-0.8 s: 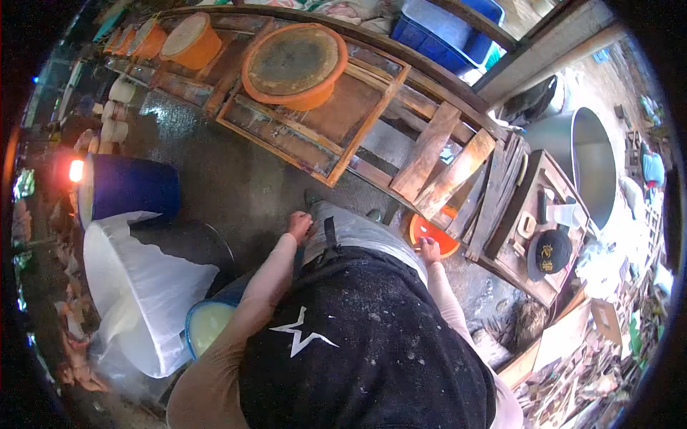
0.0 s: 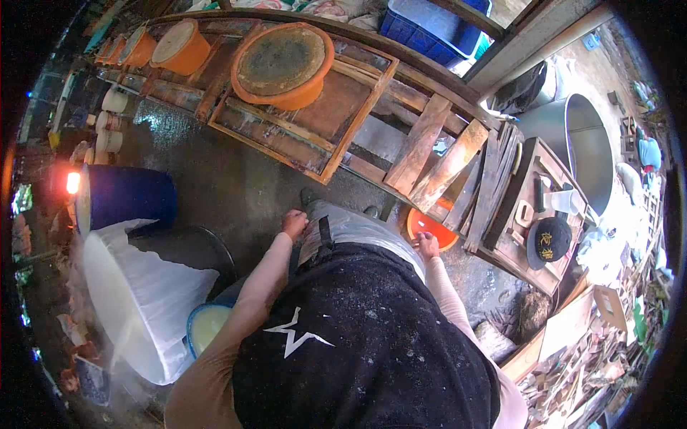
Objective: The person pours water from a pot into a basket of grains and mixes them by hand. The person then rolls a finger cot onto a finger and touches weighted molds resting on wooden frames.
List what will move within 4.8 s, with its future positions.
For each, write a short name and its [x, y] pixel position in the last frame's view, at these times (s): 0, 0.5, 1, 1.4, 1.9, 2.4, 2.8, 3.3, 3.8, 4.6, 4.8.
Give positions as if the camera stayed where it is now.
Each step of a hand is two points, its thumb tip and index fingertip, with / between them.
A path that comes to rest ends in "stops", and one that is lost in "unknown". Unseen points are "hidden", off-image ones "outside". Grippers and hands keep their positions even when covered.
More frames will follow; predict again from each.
small pink finger cot: [422, 236] [419, 236] [418, 235] [418, 234] [416, 233] [342, 183] [212, 165] [156, 168] [115, 129] [99, 123] [106, 119]
left hand: [304, 212]/[305, 214] [305, 213]/[306, 215] [306, 213]/[306, 217] [306, 212]/[306, 218] [305, 212]/[304, 215] [274, 213]/[272, 215] [212, 209]/[216, 206] [134, 180]/[138, 178] [113, 155]/[116, 153] [86, 126]/[88, 126] [96, 121]/[98, 120]
right hand: [419, 231]/[417, 232] [417, 230]/[414, 232] [415, 229]/[413, 232] [416, 227]/[413, 230] [415, 225]/[412, 228] [337, 182]/[338, 182] [209, 169]/[211, 166] [155, 171]/[157, 168] [113, 133]/[117, 131] [98, 126]/[100, 125] [104, 122]/[107, 120]

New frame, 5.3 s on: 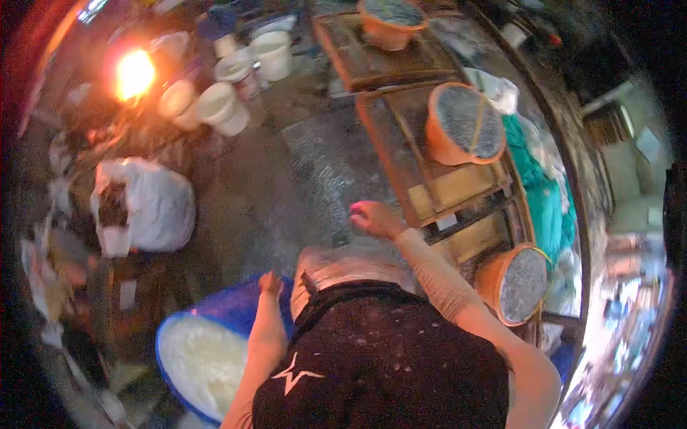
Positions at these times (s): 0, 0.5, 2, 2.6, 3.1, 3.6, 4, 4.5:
small pink finger cot: [357, 207] [379, 242] [506, 165] [496, 181] [388, 217] hidden hidden hidden
left hand: [273, 267]/[275, 269] [245, 210]/[248, 214] [452, 83]/[459, 89] [437, 81]/[437, 87] [407, 132]/[408, 141] [394, 130]/[396, 137] [396, 111]/[397, 117] [390, 115]/[391, 121]
right hand: [354, 217]/[355, 209] [364, 239]/[367, 242] [507, 159]/[507, 162] [501, 176]/[499, 176] [391, 213]/[390, 213] [350, 209]/[347, 214] [354, 202]/[353, 206] [346, 202]/[344, 207]

